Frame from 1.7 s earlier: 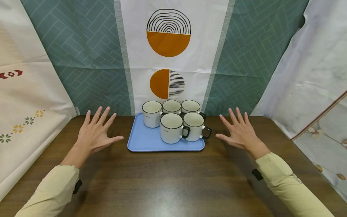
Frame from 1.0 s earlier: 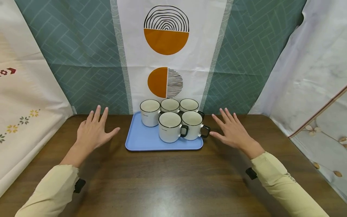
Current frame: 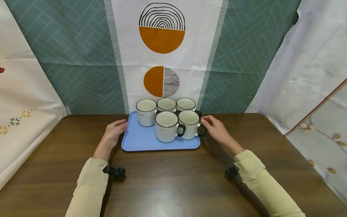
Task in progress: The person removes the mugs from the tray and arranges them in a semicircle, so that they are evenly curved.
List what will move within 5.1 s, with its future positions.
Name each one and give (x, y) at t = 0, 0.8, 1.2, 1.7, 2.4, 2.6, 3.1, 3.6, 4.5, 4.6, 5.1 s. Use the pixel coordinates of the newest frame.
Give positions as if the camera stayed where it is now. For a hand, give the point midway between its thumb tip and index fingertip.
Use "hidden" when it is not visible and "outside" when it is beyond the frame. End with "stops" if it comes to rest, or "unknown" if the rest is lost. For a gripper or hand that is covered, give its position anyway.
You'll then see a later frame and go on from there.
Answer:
white mug with black handle: (189, 125) (189, 125) (189, 125) (189, 125) (190, 124) (194, 122) (208, 107) (215, 105) (217, 112) stops
right hand: (200, 120) (197, 127) (198, 129) (199, 128) (202, 125) (208, 123) (223, 109) (228, 106) (227, 115) stops

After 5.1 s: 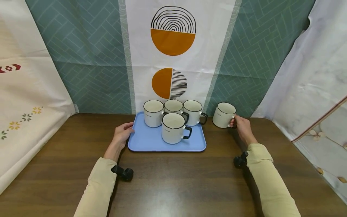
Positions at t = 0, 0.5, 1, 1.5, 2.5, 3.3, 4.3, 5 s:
white mug with black handle: (173, 128) (173, 128) (173, 128) (173, 128) (172, 129) (173, 129) (203, 116) (247, 96)
right hand: (232, 118) (238, 110) (207, 119) (185, 133) (182, 132) (184, 131) (221, 116) (265, 101)

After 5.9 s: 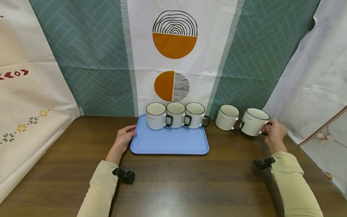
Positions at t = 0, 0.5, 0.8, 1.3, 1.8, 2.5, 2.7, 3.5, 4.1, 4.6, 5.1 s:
right hand: (270, 124) (264, 128) (261, 129) (258, 127) (256, 114) (219, 117) (214, 116) (198, 122) (201, 119) (201, 118) (205, 115)

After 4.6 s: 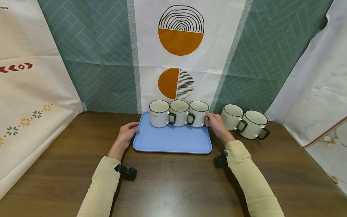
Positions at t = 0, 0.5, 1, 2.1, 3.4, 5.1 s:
white mug with black handle: (198, 114) (202, 112) (219, 109) (295, 116) (279, 141) (271, 141)
right hand: (204, 117) (209, 114) (232, 111) (313, 122) (296, 145) (286, 137)

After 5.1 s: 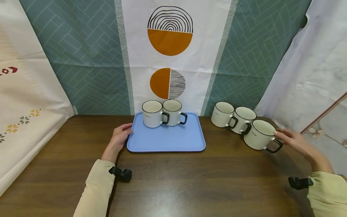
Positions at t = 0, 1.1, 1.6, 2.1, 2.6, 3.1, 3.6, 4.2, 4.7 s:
white mug with black handle: (172, 113) (172, 113) (172, 113) (172, 113) (172, 113) (172, 113) (174, 114) (194, 111) (207, 120)
right hand: (274, 131) (201, 110) (182, 113) (176, 118) (175, 117) (178, 116) (181, 115) (203, 113) (221, 122)

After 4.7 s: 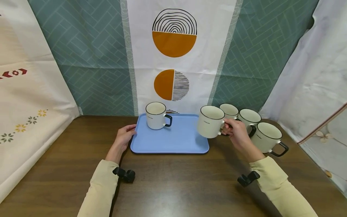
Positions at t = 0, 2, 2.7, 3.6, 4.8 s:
white mug with black handle: (210, 122) hidden (268, 153) stops

